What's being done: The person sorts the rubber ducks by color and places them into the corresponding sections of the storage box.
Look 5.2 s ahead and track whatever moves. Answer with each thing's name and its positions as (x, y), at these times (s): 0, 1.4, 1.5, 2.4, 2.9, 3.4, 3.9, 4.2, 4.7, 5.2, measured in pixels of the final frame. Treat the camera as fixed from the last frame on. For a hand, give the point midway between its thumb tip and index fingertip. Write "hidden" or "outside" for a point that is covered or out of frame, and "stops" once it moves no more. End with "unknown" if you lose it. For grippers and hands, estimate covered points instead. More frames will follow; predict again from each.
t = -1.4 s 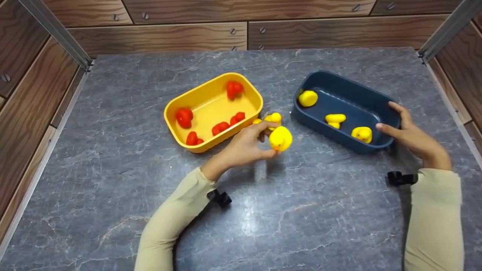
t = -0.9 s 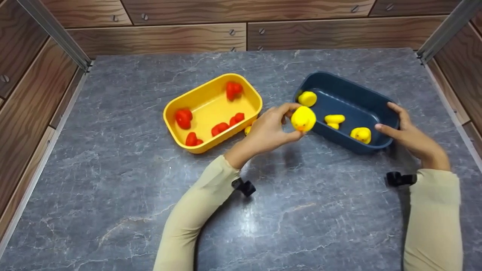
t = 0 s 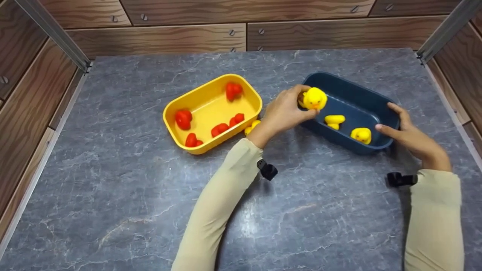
yellow rubber duck: (315, 99) (319, 97) (317, 114) (362, 108) stops
left hand: (320, 106) (320, 99) (320, 97) (295, 109) (296, 117) (298, 122) (298, 125) (296, 126) (290, 127) (288, 129)

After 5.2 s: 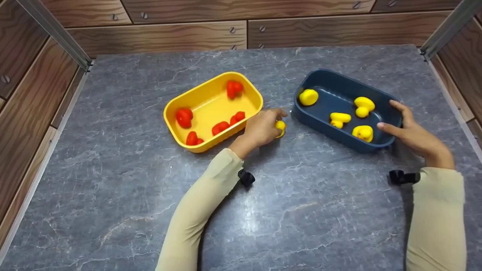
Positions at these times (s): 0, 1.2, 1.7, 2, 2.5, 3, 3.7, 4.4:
yellow rubber duck: (279, 128) (286, 131) (293, 128) (297, 124) (303, 119) (315, 110) (321, 93) (328, 82)
left hand: (289, 127) (295, 132) (301, 127) (305, 123) (310, 118) (320, 109) (326, 92) (333, 81)

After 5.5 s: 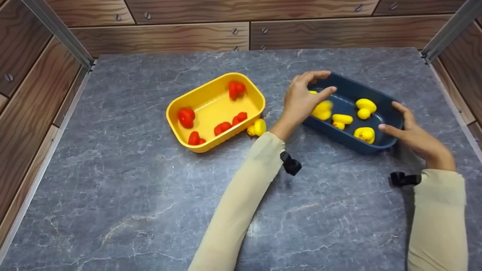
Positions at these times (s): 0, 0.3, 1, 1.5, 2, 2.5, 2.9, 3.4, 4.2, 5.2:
yellow rubber duck: (323, 110) (343, 100) stops
left hand: (336, 87) (326, 88) (298, 105) (284, 117) (276, 125) (275, 131) (274, 132) (273, 132) (269, 128) (270, 136)

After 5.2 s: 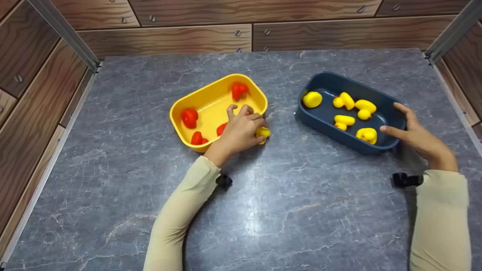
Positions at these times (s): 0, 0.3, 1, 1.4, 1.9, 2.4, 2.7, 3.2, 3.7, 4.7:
yellow rubber duck: (263, 134) (264, 136) (266, 135) (276, 122) (284, 117) (303, 110) (315, 102) (329, 99) (336, 93) (333, 95)
left hand: (272, 136) (270, 138) (272, 138) (282, 128) (289, 122) (307, 116) (318, 110) (333, 106) (339, 101) (337, 102)

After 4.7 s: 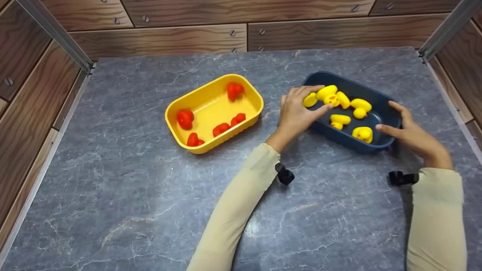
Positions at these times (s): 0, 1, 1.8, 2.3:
yellow rubber duck: (328, 95) (339, 125) stops
left hand: (333, 101) (321, 107) (298, 120) (283, 117)

